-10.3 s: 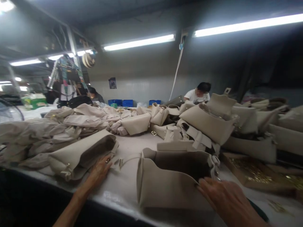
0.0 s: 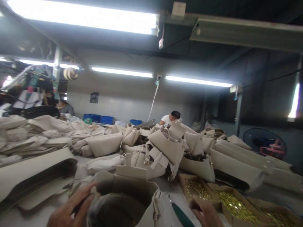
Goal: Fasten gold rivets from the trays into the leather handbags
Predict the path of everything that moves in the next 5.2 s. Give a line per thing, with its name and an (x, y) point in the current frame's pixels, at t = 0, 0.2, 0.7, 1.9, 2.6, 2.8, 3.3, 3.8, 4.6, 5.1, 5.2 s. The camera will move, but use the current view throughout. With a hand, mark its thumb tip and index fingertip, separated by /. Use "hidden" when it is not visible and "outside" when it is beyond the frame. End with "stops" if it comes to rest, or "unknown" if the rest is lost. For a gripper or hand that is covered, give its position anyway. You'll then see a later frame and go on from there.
beige leather handbag: (125, 202) (124, 215) (114, 223) (120, 215) (120, 215) (120, 215) (118, 220) (122, 220) (122, 223) (120, 221) (120, 220)
beige zippered lining pouch: (116, 211) (119, 210) (118, 212) (114, 216) (111, 217) (108, 220) (103, 209) (103, 200) (97, 197) stops
left hand: (92, 194)/(94, 186) (95, 192)/(95, 188) (89, 196)/(89, 192) (90, 194)/(90, 194) (89, 197)/(91, 196) (87, 200)/(88, 197) (73, 214)/(83, 191) (92, 192)/(93, 182) (91, 184)/(93, 181) (92, 186)/(95, 183) (92, 186)/(95, 183)
right hand: (192, 207)/(191, 211) (158, 194)/(160, 195) (90, 191)/(96, 186) (95, 192)/(94, 193) (94, 193)/(94, 193) (93, 195)/(90, 196) (98, 192)/(98, 194) (106, 190)/(105, 193) (101, 193)/(97, 196) (98, 191)/(98, 196) (98, 191)/(98, 196)

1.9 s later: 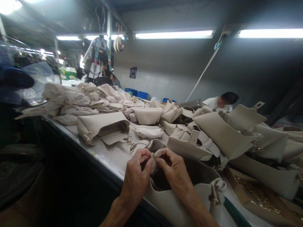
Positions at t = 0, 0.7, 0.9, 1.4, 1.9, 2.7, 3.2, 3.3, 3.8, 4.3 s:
beige leather handbag: (185, 189) (183, 188) (184, 188) (176, 188) (178, 189) (176, 191) (175, 189) (175, 188) (175, 187) (173, 186)
beige zippered lining pouch: (160, 177) (157, 176) (155, 176) (150, 167) (150, 161) (146, 157) (145, 158) (145, 158) (145, 159) (146, 161)
left hand: (153, 157)/(152, 156) (153, 159)/(153, 159) (151, 161)/(151, 159) (140, 165)/(145, 151) (151, 154)/(151, 148) (149, 148)/(148, 146) (149, 149)/(150, 147) stops
right hand: (157, 158)/(156, 157) (156, 158)/(155, 157) (155, 159)/(153, 159) (157, 157)/(156, 158) (163, 158)/(162, 160) (158, 159)/(155, 160) (156, 156)/(155, 159) (156, 156)/(155, 160) (156, 155)/(158, 158) (156, 153)/(158, 157)

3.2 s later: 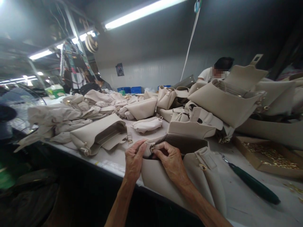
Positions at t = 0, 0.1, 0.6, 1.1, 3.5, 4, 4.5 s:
beige leather handbag: (180, 175) (180, 175) (180, 173) (178, 173) (163, 198) (170, 199) (167, 210)
beige zippered lining pouch: (150, 151) (150, 151) (151, 151) (152, 152) (162, 194) (154, 189) (156, 186)
left hand: (145, 143)/(147, 141) (145, 144)/(147, 141) (146, 144)/(148, 142) (148, 143)/(149, 142) (178, 159)/(185, 162) (175, 129)/(179, 149) (195, 158)/(183, 168)

